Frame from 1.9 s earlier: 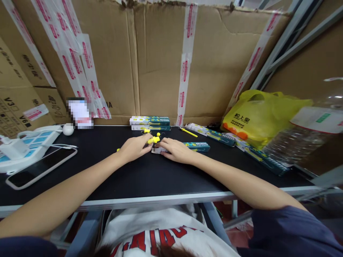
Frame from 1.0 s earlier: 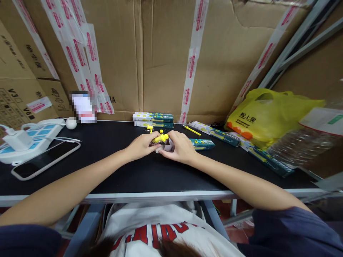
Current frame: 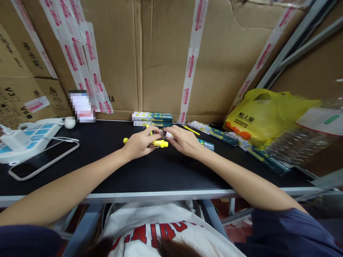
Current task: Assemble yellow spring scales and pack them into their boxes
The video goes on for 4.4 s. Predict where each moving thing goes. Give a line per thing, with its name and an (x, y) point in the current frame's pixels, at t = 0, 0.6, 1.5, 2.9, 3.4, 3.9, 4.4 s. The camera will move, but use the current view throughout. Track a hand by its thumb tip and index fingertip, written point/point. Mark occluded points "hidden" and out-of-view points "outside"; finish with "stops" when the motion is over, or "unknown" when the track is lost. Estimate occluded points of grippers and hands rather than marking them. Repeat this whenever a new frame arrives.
assembled yellow spring scale: (146, 142) (147, 148) (143, 147) (145, 140) (155, 137) (161, 137) (165, 139)
left hand: (153, 144)/(162, 138) (154, 152)/(170, 142) (162, 148)/(156, 147) (154, 138)/(151, 139) (155, 139)/(154, 136) (157, 139)/(154, 129) (156, 140)/(155, 135)
right hand: (168, 138)/(163, 130) (164, 146)/(168, 134) (163, 150)/(161, 141) (168, 143)/(163, 137) (169, 144)/(165, 132) (168, 143)/(165, 132) (170, 146)/(167, 134)

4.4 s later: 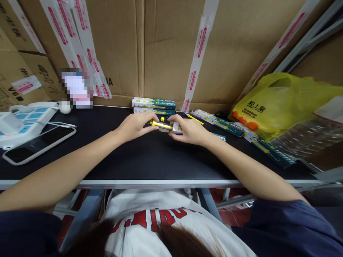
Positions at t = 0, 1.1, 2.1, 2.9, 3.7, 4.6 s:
assembled yellow spring scale: (167, 127) (166, 136) (165, 136) (164, 133) (167, 125) (166, 131)
left hand: (157, 128)/(156, 123) (163, 138)/(162, 137) (165, 135)/(162, 134) (160, 137)/(159, 135) (159, 134)/(157, 135) (162, 126)/(162, 126)
right hand: (171, 135)/(169, 122) (169, 144)/(167, 131) (165, 141)/(166, 129) (164, 139)/(166, 127) (167, 130)/(174, 124) (167, 137)/(172, 131)

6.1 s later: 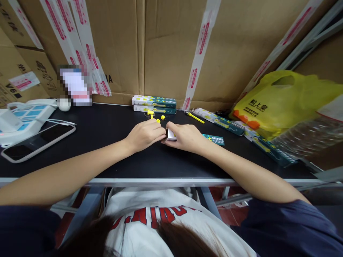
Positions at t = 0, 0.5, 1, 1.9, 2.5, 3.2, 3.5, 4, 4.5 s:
green and white spring scale box: (196, 138) (197, 138) (196, 138) (195, 136) (179, 126) (178, 131) (168, 151) (169, 157) (177, 149)
left hand: (165, 135)/(161, 136) (166, 135)/(161, 134) (165, 136)/(168, 138) (165, 131)/(163, 132) (155, 116)/(153, 116) (150, 111)/(147, 111) (153, 115)/(150, 115) (154, 120)/(152, 118) (154, 116)/(154, 120)
right hand: (163, 141)/(167, 132) (166, 137)/(169, 127) (166, 139)/(168, 127) (166, 134)/(169, 123) (169, 128)/(171, 117) (173, 119)/(167, 121) (164, 130)/(159, 124) (163, 135)/(161, 123) (167, 129)/(159, 115)

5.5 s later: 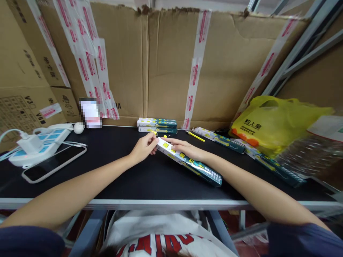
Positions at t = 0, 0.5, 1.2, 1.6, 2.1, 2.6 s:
green and white spring scale box: (188, 161) (187, 162) (189, 159) (187, 159) (162, 132) (163, 134)
left hand: (159, 140)/(156, 144) (159, 140)/(161, 139) (166, 148)/(166, 132) (164, 141)/(163, 137) (140, 125)/(140, 124) (140, 128)/(140, 124)
right hand: (171, 148)/(161, 139) (171, 148)/(163, 143) (173, 144)/(169, 141) (171, 145)/(166, 143) (186, 126)/(180, 131) (175, 143)/(176, 131)

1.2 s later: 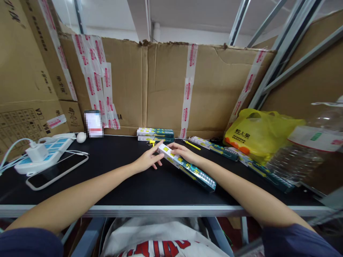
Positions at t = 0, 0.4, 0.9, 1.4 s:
green and white spring scale box: (185, 166) (184, 166) (161, 141) (161, 143)
left hand: (164, 155)/(164, 141) (162, 149)/(162, 145) (140, 135)/(140, 134) (140, 137)/(140, 134)
right hand: (171, 152)/(166, 150) (168, 153)/(164, 151) (182, 135)/(177, 140) (172, 151)/(173, 140)

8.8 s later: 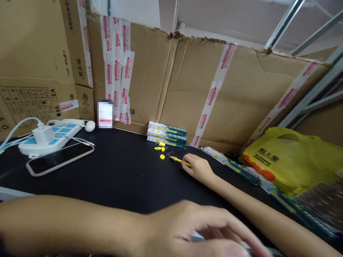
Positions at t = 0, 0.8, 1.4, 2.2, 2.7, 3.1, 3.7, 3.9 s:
yellow rod with metal hook: (181, 161) (153, 155) (157, 158) (158, 156) (158, 155) (158, 155) (159, 159) (158, 160)
round yellow end cap: (162, 156) (160, 154) (168, 159) (169, 157) (169, 156) (170, 156) (168, 160) (167, 161)
left hand: (234, 250)/(257, 256) (153, 156)/(152, 157) (158, 159)/(158, 159) (160, 158)/(159, 158) (159, 157)/(159, 157) (160, 156)/(159, 156) (163, 161)/(163, 161) (165, 165)/(165, 159)
right hand: (184, 162)/(185, 164) (163, 157)/(160, 152) (167, 162)/(165, 160) (166, 160)/(168, 156) (165, 162)/(169, 157) (167, 158)/(169, 155) (169, 156)/(171, 166) (169, 156)/(169, 166)

